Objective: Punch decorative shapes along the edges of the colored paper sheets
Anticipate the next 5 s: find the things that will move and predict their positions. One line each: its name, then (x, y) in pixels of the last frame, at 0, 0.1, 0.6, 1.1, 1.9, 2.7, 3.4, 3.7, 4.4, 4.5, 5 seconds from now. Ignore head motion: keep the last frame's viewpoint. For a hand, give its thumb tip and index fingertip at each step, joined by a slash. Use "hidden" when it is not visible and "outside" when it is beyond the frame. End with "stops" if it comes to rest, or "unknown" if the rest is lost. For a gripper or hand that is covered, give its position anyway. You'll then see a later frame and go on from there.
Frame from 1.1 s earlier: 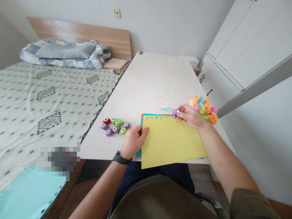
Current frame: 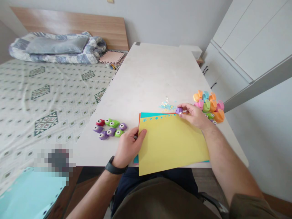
right hand: (179, 115)/(177, 107) (179, 116)/(177, 108) (180, 115)/(177, 108) (180, 115)/(177, 108) (178, 119)/(175, 113) stops

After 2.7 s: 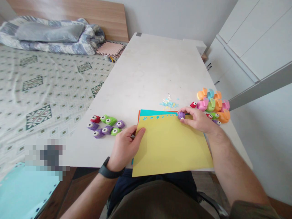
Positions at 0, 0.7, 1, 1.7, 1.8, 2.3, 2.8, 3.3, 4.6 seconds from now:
yellow paper sheet: (172, 144) (171, 143) (171, 143) (171, 144) (171, 143) (171, 143) (173, 143) (177, 144) (173, 145)
left hand: (144, 131)/(142, 138) (143, 131)/(143, 135) (143, 131)/(143, 134) (143, 131)/(143, 134) (143, 131)/(143, 134) (144, 131)/(143, 136) (145, 130)/(145, 129) (176, 126)/(173, 106) (186, 124)/(181, 116)

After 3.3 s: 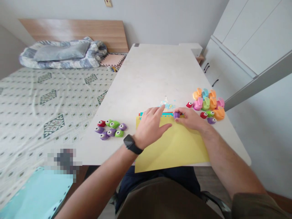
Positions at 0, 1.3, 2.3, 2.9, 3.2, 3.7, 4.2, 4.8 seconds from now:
purple craft punch: (177, 114) (176, 115) (180, 110) (180, 107) (180, 105) (176, 107) (175, 104) (180, 103)
left hand: (170, 125)/(166, 107) (181, 122)/(176, 115) (152, 119)/(152, 116) (143, 125)/(141, 115) (144, 125)/(142, 116) stops
right hand: (177, 119)/(174, 117) (177, 119)/(173, 116) (178, 112)/(176, 109) (181, 105)/(178, 106) (184, 102)/(178, 105) (178, 106)/(174, 107) (177, 105)/(174, 104) (180, 106)/(180, 99)

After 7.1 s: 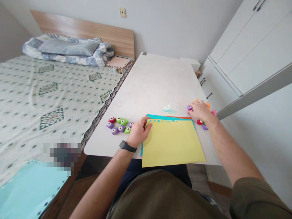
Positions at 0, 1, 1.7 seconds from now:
purple craft punch: (131, 124) (131, 123) (132, 117)
left hand: (150, 124)/(151, 119) (149, 126)/(151, 119) (150, 126)/(150, 126)

